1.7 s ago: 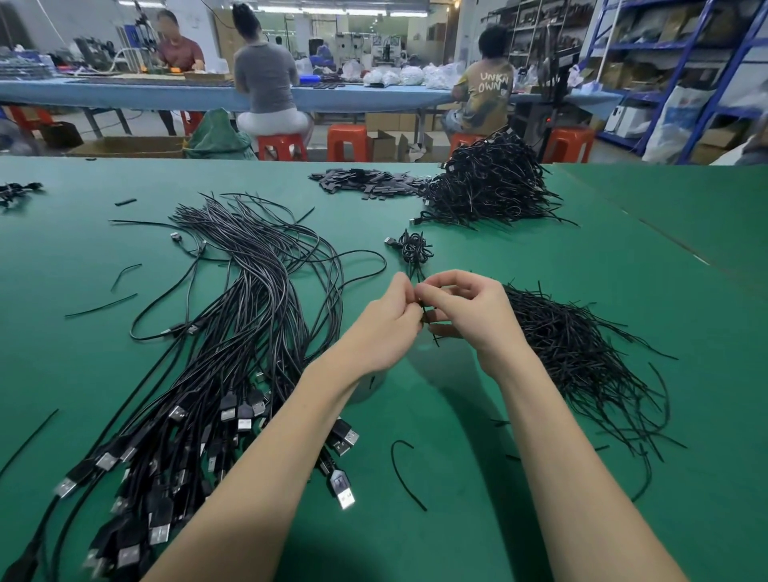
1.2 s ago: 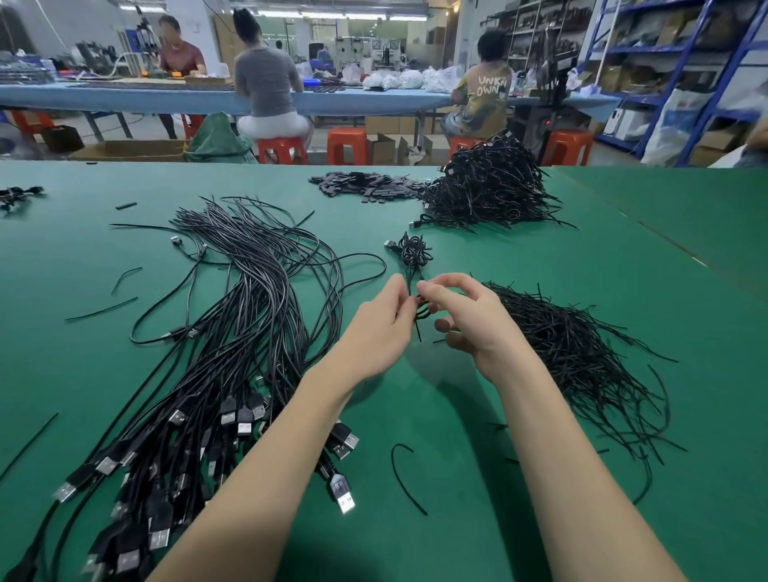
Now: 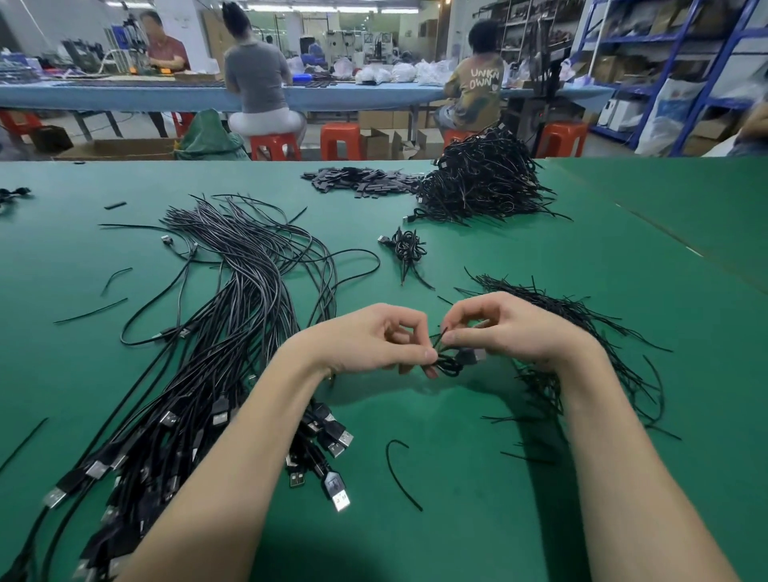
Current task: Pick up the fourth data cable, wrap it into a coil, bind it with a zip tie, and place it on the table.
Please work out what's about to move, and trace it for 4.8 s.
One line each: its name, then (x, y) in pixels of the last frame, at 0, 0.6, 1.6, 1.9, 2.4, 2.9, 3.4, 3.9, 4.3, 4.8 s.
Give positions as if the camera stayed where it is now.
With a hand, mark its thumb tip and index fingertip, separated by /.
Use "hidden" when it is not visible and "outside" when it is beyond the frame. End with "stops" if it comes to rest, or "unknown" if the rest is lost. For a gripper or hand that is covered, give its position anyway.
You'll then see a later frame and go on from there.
black USB data cable: (446, 359) (418, 311) (400, 298) (404, 298) (403, 269) (385, 275) (376, 275) (380, 277) (373, 283) (373, 283)
black twist tie: (438, 338) (417, 294) (410, 287) (414, 281) (415, 274) (395, 271) (393, 264) (393, 275) stops
left hand: (436, 354)/(422, 357) (421, 304)/(401, 303) (405, 293)/(406, 284) (410, 282)/(411, 282) (411, 269)/(398, 256) (393, 264)/(384, 262) (386, 259)/(375, 259) (392, 262)/(381, 260) (387, 265)/(375, 264) (386, 267)/(376, 266)
right hand: (438, 340)/(444, 340) (424, 294)/(424, 299) (409, 280)/(413, 289) (418, 278)/(421, 281) (408, 277)/(404, 283) (397, 271)/(403, 276) (395, 288)/(397, 264) (395, 275)/(392, 276) (387, 282)/(398, 281) (393, 290)/(400, 266)

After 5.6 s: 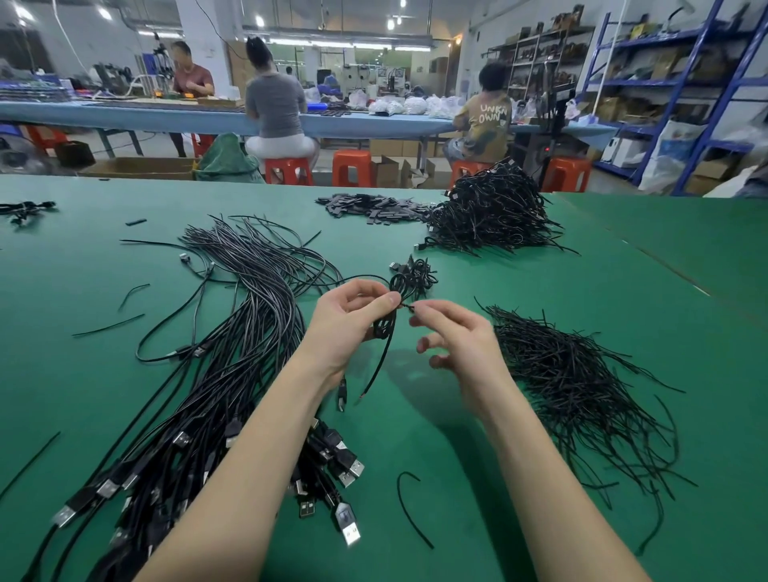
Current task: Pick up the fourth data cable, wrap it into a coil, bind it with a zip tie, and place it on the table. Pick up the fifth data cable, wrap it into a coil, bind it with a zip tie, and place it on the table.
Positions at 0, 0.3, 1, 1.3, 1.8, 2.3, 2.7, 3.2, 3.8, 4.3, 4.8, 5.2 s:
black USB data cable: (388, 312) (389, 314) (411, 315) (394, 278) (421, 272) (408, 271) stops
black USB data cable: hidden hidden hidden hidden hidden (344, 337) (343, 379) (425, 338) (410, 347) (427, 368) (424, 362) (427, 361)
black twist tie: (406, 306) (407, 310) (425, 317) hidden hidden hidden hidden hidden hidden hidden hidden hidden
left hand: (402, 296)/(392, 295) (401, 298)/(390, 298) (417, 310)/(410, 308) (399, 274)/(388, 273) (418, 273)/(419, 266) (394, 309)/(405, 325) (367, 300)/(383, 328) (434, 323)/(421, 379) (400, 268)/(404, 292) (362, 261)/(378, 264) (360, 251)/(360, 256) (415, 294)/(442, 314)
right hand: (414, 311)/(413, 310) (413, 317)/(417, 315) (426, 326)/(424, 331) (401, 337)/(398, 361) (405, 337)/(405, 364) (396, 344)/(396, 363) (330, 396)/(359, 389) (450, 312)/(444, 320) (409, 373)/(391, 377) (429, 376)/(404, 374) (425, 374)/(422, 373) (436, 305)/(435, 295)

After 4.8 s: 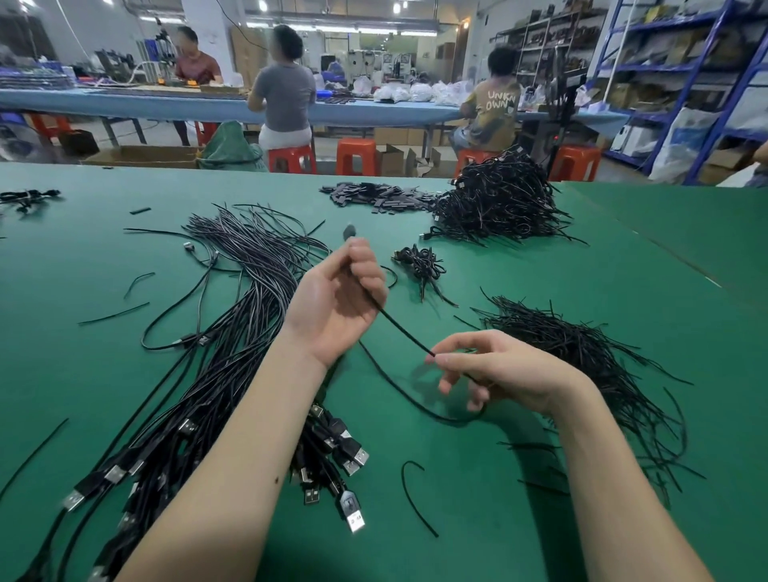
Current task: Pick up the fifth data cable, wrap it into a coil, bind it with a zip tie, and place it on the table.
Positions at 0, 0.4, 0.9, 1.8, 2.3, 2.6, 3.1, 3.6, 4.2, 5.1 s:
black USB data cable: (430, 353) (433, 352) (406, 308) (395, 292) (392, 315) (416, 314) (388, 306) (423, 304) (427, 297) (409, 296)
left hand: (365, 240)/(366, 245) (421, 284)/(449, 304) (385, 251)/(434, 255) (383, 257)/(418, 264) (403, 271)/(447, 299) (415, 286)/(442, 310) (374, 267)/(383, 277) (406, 268)/(417, 294) (423, 296)/(437, 307) (398, 286)/(398, 295)
right hand: (430, 365)/(427, 363) (443, 295)/(441, 285) (421, 371)/(437, 357) (408, 300)/(391, 329) (446, 335)/(441, 328) (452, 293)/(437, 283) (417, 345)/(399, 349) (439, 287)/(435, 282) (427, 285)/(430, 271) (476, 358)/(478, 359)

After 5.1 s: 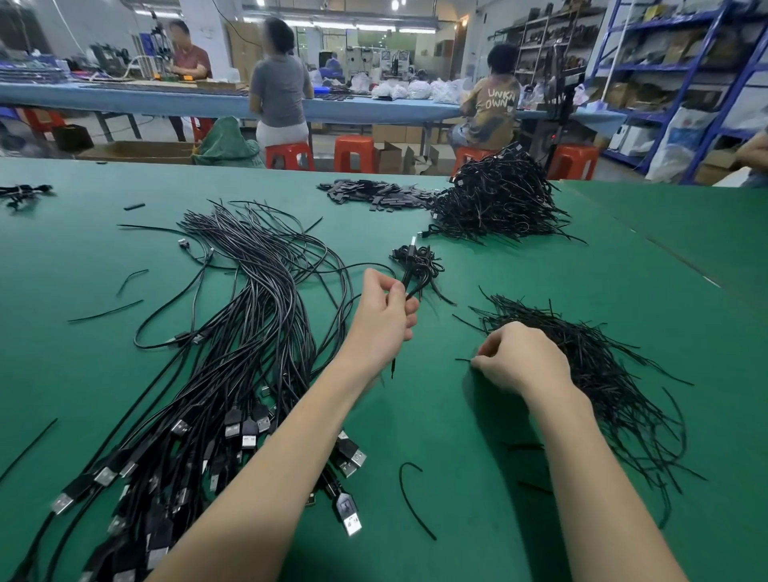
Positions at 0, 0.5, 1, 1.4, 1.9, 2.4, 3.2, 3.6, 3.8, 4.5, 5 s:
black USB data cable: (407, 294) (417, 292) (425, 292) (423, 294) (424, 294) (468, 365) (423, 312) (431, 313) (434, 313) (417, 292) (415, 294)
black twist tie: (469, 360) (440, 285) (427, 294) (427, 298) (439, 300) (472, 347) (438, 296) (440, 297) (448, 300) (437, 289) (429, 292)
left hand: (396, 284)/(397, 293) (403, 288)/(404, 295) (416, 290)/(412, 294) (411, 282)/(409, 296) (419, 285)/(411, 293) (461, 364)/(454, 366) (435, 311)/(435, 301) (437, 314)/(436, 306) (440, 304)/(439, 305) (427, 290)/(413, 284) (426, 290)/(413, 285)
right hand: (475, 357)/(476, 358) (447, 279)/(453, 272) (427, 289)/(430, 286) (432, 291)/(433, 291) (444, 302)/(437, 308) (467, 357)/(467, 357) (440, 303)/(441, 306) (439, 299)/(445, 306) (448, 302)/(455, 306) (434, 300)/(437, 292) (428, 298)/(432, 301)

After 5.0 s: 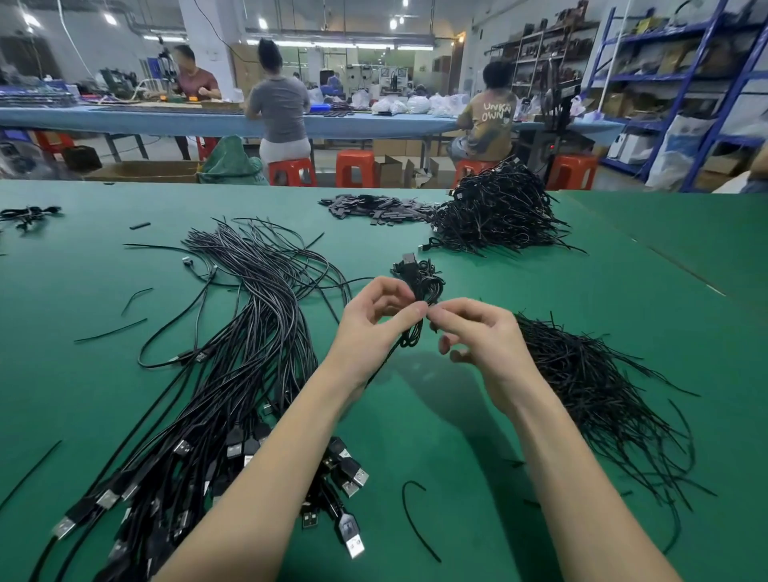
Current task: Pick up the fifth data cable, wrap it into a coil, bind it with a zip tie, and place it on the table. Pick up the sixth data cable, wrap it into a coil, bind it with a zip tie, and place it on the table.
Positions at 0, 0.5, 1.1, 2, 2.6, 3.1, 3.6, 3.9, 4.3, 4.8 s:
black USB data cable: (412, 272) (412, 272) (412, 272) (412, 272) (412, 272) (412, 272) (412, 272) (412, 272) (412, 272) (430, 266)
black USB data cable: (415, 310) (399, 306) (398, 304) (393, 309) (393, 316) (404, 314) (414, 269) (418, 265) (397, 277) (412, 270)
black twist tie: (428, 308) (417, 309) (419, 303) (411, 307) (407, 316) (417, 316) hidden hidden hidden hidden
left hand: (426, 306)/(413, 301) (411, 299)/(398, 298) (408, 297)/(395, 297) (403, 301)/(391, 301) (403, 308)/(392, 310) (411, 312)/(400, 309) (419, 275)/(409, 261) (429, 269)/(423, 261) (409, 314)/(400, 295) (443, 299)/(425, 278)
right hand: (429, 313)/(432, 317) (416, 318)/(424, 311) (419, 315)/(429, 300) (412, 323)/(417, 308) (405, 328)/(411, 320) (414, 324)/(413, 330) (414, 336)/(414, 363) stops

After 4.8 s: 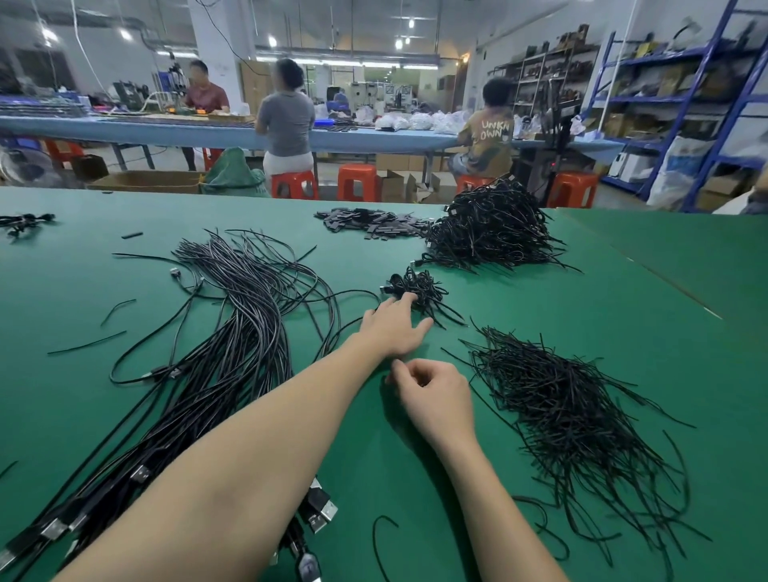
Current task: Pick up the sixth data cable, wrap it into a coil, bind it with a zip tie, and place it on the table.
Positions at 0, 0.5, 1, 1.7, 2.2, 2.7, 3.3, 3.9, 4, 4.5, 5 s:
black USB data cable: (398, 288) (385, 303) stops
black USB data cable: (348, 294) (361, 308) (380, 340) (453, 302) (398, 336) (379, 375) (395, 364) (395, 350) (397, 350) (354, 353) (382, 374)
left hand: (430, 317)/(414, 295) (366, 327)/(360, 319) (410, 334)/(411, 338) (400, 321)/(383, 350) (414, 314)/(396, 310) (370, 288)/(385, 311) (415, 310)/(426, 338) (413, 321)/(445, 344) (416, 329)/(443, 351) (357, 286)/(399, 285) (408, 345)/(433, 380)
right hand: (398, 360)/(402, 383) (397, 361)/(396, 386) (386, 386)/(373, 366) (494, 282)/(465, 299) (421, 337)/(412, 352) (395, 369)/(373, 374) (423, 365)/(434, 372) (454, 306)/(441, 301) (445, 311)/(428, 301) (404, 401)/(397, 392) (429, 337)/(441, 326)

